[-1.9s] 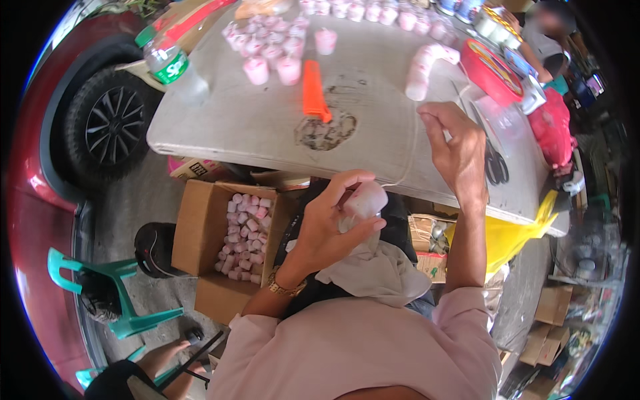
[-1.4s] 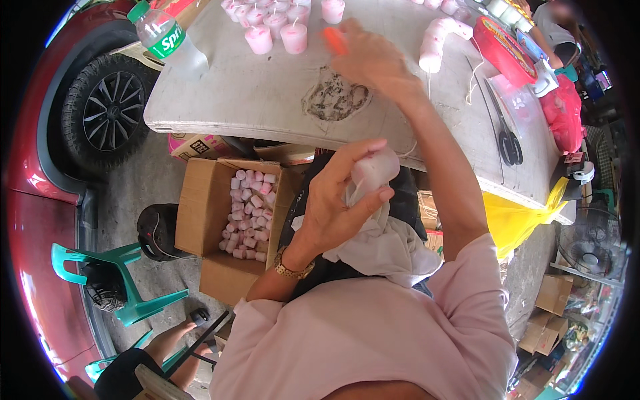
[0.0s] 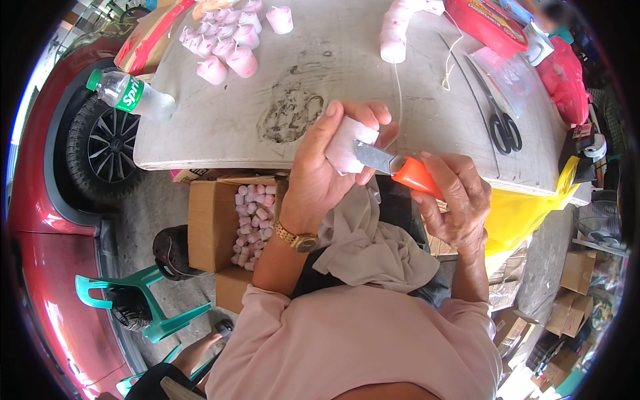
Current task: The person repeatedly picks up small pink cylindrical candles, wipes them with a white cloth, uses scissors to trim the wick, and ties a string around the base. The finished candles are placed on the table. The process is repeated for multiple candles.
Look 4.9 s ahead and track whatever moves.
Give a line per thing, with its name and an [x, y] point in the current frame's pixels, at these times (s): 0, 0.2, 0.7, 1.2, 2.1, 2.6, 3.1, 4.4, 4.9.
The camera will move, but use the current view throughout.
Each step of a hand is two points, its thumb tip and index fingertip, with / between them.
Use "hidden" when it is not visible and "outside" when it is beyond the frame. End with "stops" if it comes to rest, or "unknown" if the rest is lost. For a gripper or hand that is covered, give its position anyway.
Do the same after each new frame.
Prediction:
small pink candle: [350, 145] [349, 146] [302, 130] [303, 146] [305, 177] hidden hidden [297, 191] [286, 191]
orange-handled knife: [402, 169] [401, 171] [517, 129] [527, 128] stops
white cloth: [372, 245] [372, 245] [372, 245] [372, 245] [341, 246] [336, 242] [363, 256] [347, 197] [352, 195]
left hand: [323, 99]/[369, 121] [323, 102]/[371, 123] [325, 132]/[308, 97] [306, 159]/[288, 129] [312, 174]/[314, 159] [336, 184]/[337, 171] [297, 153]/[308, 135] [345, 202]/[285, 153] [326, 174]/[292, 165]
right hand: [415, 184]/[428, 150] [414, 184]/[426, 152] [521, 146]/[530, 133] [495, 168]/[495, 150] [359, 218]/[365, 213] [387, 205]/[388, 177] [426, 242]/[394, 226] [355, 148]/[320, 138] [366, 152]/[334, 133]

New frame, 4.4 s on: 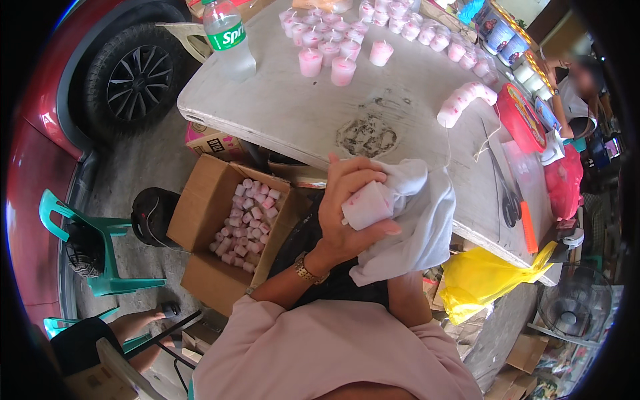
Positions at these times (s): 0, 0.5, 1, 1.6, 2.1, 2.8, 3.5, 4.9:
small pink candle: [367, 205] [365, 201] [357, 196] [358, 192] [352, 197] [323, 184] [389, 210] [401, 226]
white cloth: [415, 222] [416, 222] [414, 218] [414, 217] [409, 223] [371, 249] stops
black-handled scissors: [506, 193] [506, 193] [506, 193] [506, 193] [506, 193] [506, 193] [505, 195] [526, 273]
left hand: [401, 227]/[374, 170] [402, 199]/[384, 182] [393, 188]/[374, 181] [393, 186]/[375, 184] [384, 186]/[368, 186] [304, 157]/[319, 163] [398, 227]/[403, 199] [417, 218]/[411, 210]
right hand: [415, 188]/[382, 169] [421, 194]/[395, 170] [416, 194]/[395, 169] [412, 194]/[395, 169] [393, 197]/[381, 174] [382, 276]/[381, 264] [507, 200]/[511, 188] [510, 244]/[526, 230]

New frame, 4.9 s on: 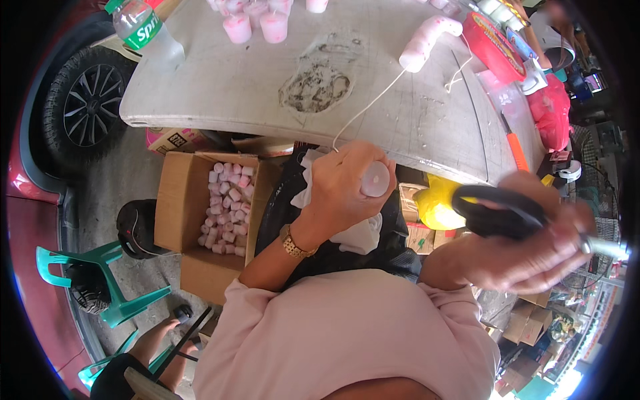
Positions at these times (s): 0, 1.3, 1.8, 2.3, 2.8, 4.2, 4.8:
small pink candle: [374, 179] [308, 210] [291, 212] [274, 215] [279, 224] outside outside
black-handled scissors: [535, 225] [359, 216] [372, 222] [353, 234] [331, 231] [431, 218] [462, 168]
left hand: [391, 166]/[382, 158] [304, 195]/[306, 175] [357, 189]/[356, 177] [284, 188]/[301, 202] [294, 199]/[302, 219] [304, 11]/[309, 8] [341, 29]/[344, 21]
right hand: [509, 186]/[526, 168] [367, 257]/[351, 220] [382, 261]/[365, 219] [364, 263]/[354, 229] [340, 259]/[330, 224] [427, 239]/[432, 210] [450, 204]/[466, 188]

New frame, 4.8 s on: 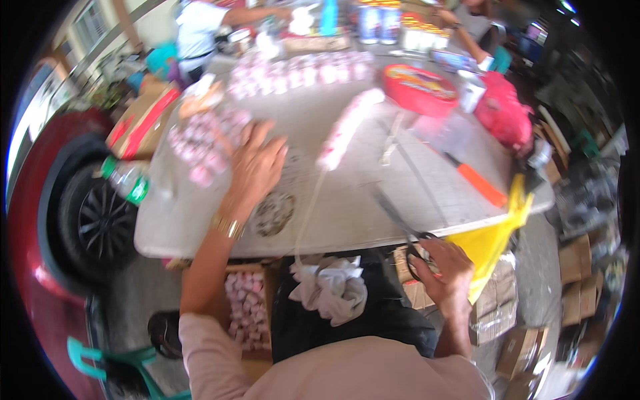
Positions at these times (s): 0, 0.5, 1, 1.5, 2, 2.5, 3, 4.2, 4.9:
small pink candle: [327, 161] [327, 161] [327, 161] [327, 161] [327, 161] [339, 171] hidden [340, 149] [340, 149]
black-handled scissors: [410, 232] [405, 193] stops
string of pink candles: [347, 125] [347, 125] [348, 122] [350, 124] [348, 128] [353, 132] [344, 103] [341, 118] [338, 121]
left hand: [279, 152]/[280, 144] [288, 255]/[301, 256] [306, 254]/[311, 246] [337, 288]/[341, 269] [328, 282]/[333, 258] [315, 298]/[325, 282] [312, 317]/[322, 306] [344, 271]/[348, 259] [342, 269]/[343, 266]
right hand: [416, 263]/[425, 244] [368, 255]/[367, 248] [336, 277]/[333, 267] [340, 285]/[343, 255] [339, 305]/[334, 292] [342, 202]/[331, 181] [334, 150]/[323, 135] [354, 269]/[357, 266] [349, 272]/[338, 267]

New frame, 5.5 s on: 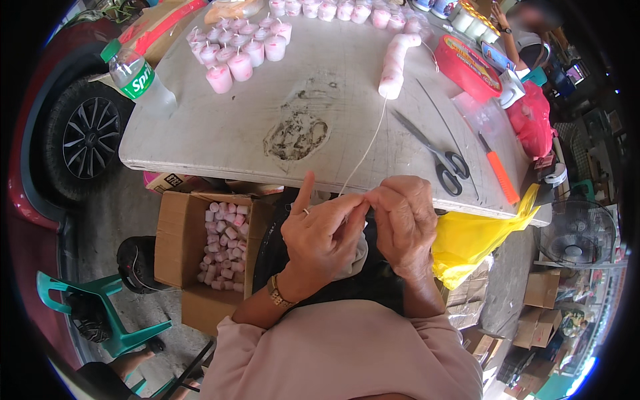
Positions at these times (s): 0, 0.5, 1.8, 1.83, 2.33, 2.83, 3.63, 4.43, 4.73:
small pink candle: [389, 89] [389, 89] [389, 89] [389, 89] [389, 89] [389, 89] [389, 89] [364, 86] [295, 134]
white cloth: [355, 255] [355, 255] [355, 255] [355, 255] [355, 255] [355, 255] [355, 255] [322, 234] [317, 242]
left hand: [361, 204]/[362, 199] [349, 202]/[349, 199] [356, 230]/[383, 215] [354, 231]/[383, 214] [355, 222]/[368, 218] [351, 219]/[366, 210] [354, 159]/[351, 133] [359, 95]/[361, 74] [310, 141]/[314, 114]
right hand: [377, 199]/[374, 192] [365, 208]/[370, 196] [389, 219]/[394, 217] [389, 219]/[395, 217] [389, 220]/[397, 213] [376, 222]/[386, 212] [410, 203]/[416, 191] [333, 249]/[342, 240] [353, 266]/[354, 266]

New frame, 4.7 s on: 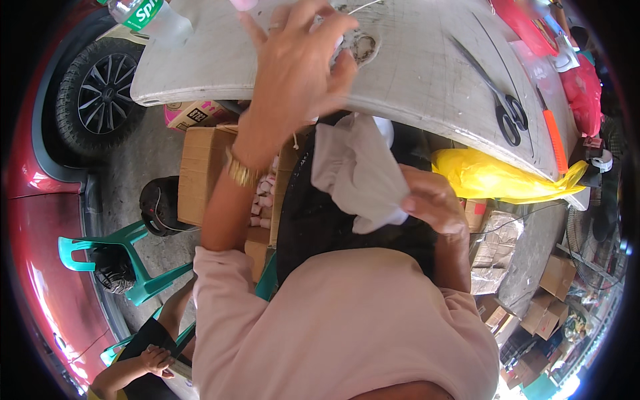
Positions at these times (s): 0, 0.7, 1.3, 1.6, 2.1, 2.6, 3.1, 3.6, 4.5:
small pink candle: [336, 45] [331, 52] [331, 52] [331, 52] [331, 52] [341, 143] [318, 180] [324, 113] [337, 127]
white cloth: [360, 172] [399, 178] [381, 168] [395, 176] [421, 230] [418, 184] [390, 154] [404, 150] [404, 153]
left hand: [356, 50]/[361, 20] [405, 145]/[400, 125] [365, 173]/[372, 165] [378, 140]/[378, 140] [516, 181]/[519, 172] [352, 144]/[351, 114] [355, 221]/[355, 137] [378, 103]/[342, 91] [384, 111]/[367, 123]
right hand: [397, 206]/[397, 206] [469, 167]/[458, 166] [408, 195]/[413, 184] [440, 185]/[436, 178] [442, 193]/[416, 175] [375, 197]/[370, 150] [360, 167]/[359, 109] [358, 137]/[397, 86] [367, 130]/[399, 93]

